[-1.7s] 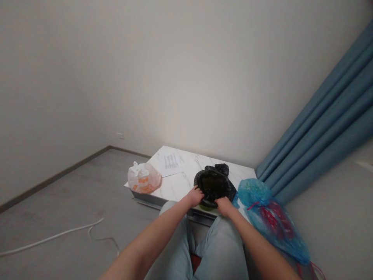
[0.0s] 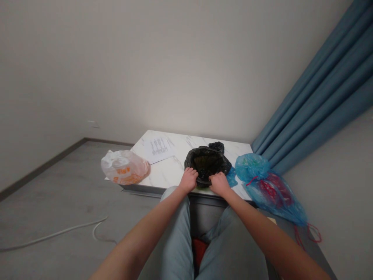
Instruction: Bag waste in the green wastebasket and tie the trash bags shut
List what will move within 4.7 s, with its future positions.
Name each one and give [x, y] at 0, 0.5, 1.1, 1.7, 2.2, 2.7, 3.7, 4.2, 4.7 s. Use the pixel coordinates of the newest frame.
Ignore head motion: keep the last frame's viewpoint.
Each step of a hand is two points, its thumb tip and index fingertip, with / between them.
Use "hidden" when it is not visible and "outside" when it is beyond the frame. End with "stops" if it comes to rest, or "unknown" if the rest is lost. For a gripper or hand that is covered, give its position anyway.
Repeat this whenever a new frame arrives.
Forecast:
crumpled black plastic bag: [216, 147] [216, 147] [216, 147] [216, 147] [216, 147] [218, 148] [213, 153] [208, 157] [213, 160]
left hand: [195, 178]/[197, 179] [195, 179]/[197, 180] [195, 178]/[197, 179] [187, 174]/[193, 161] [194, 162]/[192, 160] [193, 160]/[189, 150] [215, 154]/[213, 147] [207, 157]/[212, 155] [212, 158]/[217, 153]
right hand: [211, 185]/[211, 183] [210, 186]/[211, 183] [211, 186]/[211, 183] [231, 151]/[230, 151] [216, 151]/[223, 144] [222, 150]/[221, 150] [211, 156]/[209, 153] [209, 150]/[204, 148] [214, 154]/[211, 152]

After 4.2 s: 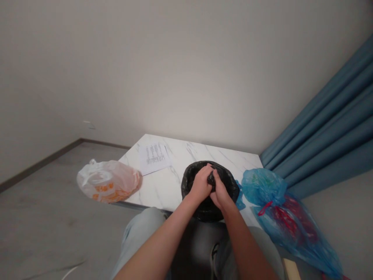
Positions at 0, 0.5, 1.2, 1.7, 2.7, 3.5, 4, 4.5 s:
black bin liner: [208, 194] [208, 194] [208, 194] [212, 187] [206, 187] [208, 187] [209, 189] [216, 189]
crumpled black plastic bag: [212, 179] [219, 185] hidden hidden hidden hidden hidden hidden
left hand: [210, 179]/[218, 176] [217, 182]/[224, 175] [183, 168]/[182, 171] [192, 175]/[187, 179] [183, 168]/[184, 159] [185, 187]/[179, 191] [184, 182]/[180, 184] [192, 182]/[189, 183]
right hand: [214, 170]/[207, 166] [221, 175]/[216, 171] [238, 175]/[236, 178] [235, 182]/[236, 182] [231, 168]/[231, 180] [228, 168]/[229, 168] [232, 162]/[231, 166] [236, 167]/[236, 166]

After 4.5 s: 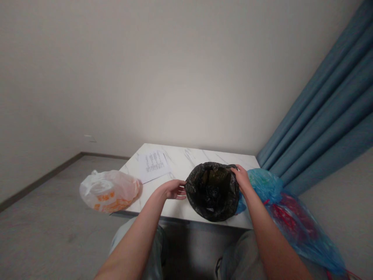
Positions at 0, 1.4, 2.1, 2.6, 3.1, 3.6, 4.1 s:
black bin liner: [212, 191] [205, 188] [199, 188] [197, 188] [200, 186] [199, 186] [200, 192]
left hand: [189, 186]/[187, 187] [185, 175]/[183, 174] [179, 179]/[174, 189] [177, 177]/[178, 175] [171, 167]/[175, 172] [165, 172]/[167, 171] [165, 168]/[169, 167]
right hand: [230, 168]/[230, 167] [223, 164]/[220, 170] [220, 170]/[218, 169] [227, 166]/[225, 170] unknown

